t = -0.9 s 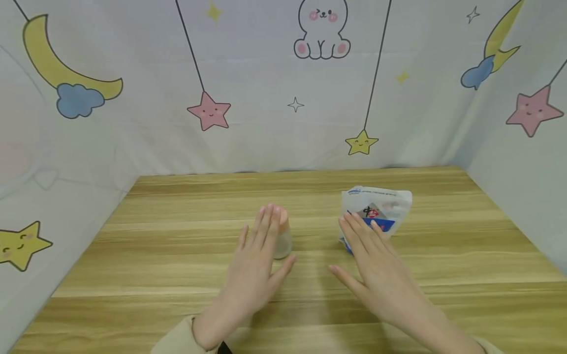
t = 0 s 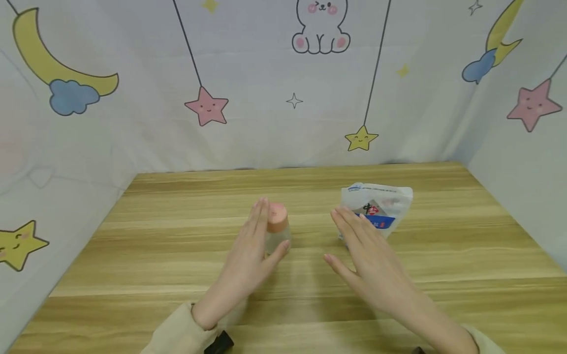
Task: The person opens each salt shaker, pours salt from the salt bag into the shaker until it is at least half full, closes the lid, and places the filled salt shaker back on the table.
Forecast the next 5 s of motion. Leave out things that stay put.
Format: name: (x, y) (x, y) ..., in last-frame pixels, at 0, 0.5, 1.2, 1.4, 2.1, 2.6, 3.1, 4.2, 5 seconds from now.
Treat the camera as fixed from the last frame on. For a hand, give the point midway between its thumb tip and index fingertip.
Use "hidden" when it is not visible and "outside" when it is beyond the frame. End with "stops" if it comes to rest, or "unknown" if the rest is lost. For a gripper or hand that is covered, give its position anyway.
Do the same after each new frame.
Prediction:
right hand: (323, 232) (321, 229) (313, 223) (311, 220) (305, 217) (298, 215) (293, 215) (279, 213) (275, 215)

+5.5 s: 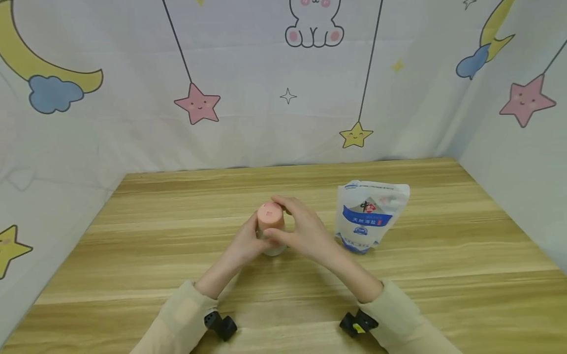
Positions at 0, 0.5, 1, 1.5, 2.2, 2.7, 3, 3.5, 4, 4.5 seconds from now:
left hand: (272, 221) (272, 223) (271, 224) (272, 225) (273, 227) (273, 231) stops

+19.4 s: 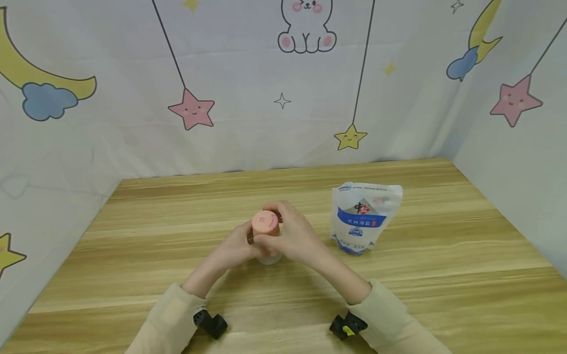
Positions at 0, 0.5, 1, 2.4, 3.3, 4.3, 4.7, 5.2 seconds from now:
pink salt shaker lid: (265, 223) (265, 224) (265, 224) (268, 220) (273, 221) (283, 231) (285, 234) (287, 239)
right hand: (255, 221) (255, 222) (255, 220) (258, 218) (262, 219) (272, 227) (274, 233) (277, 237)

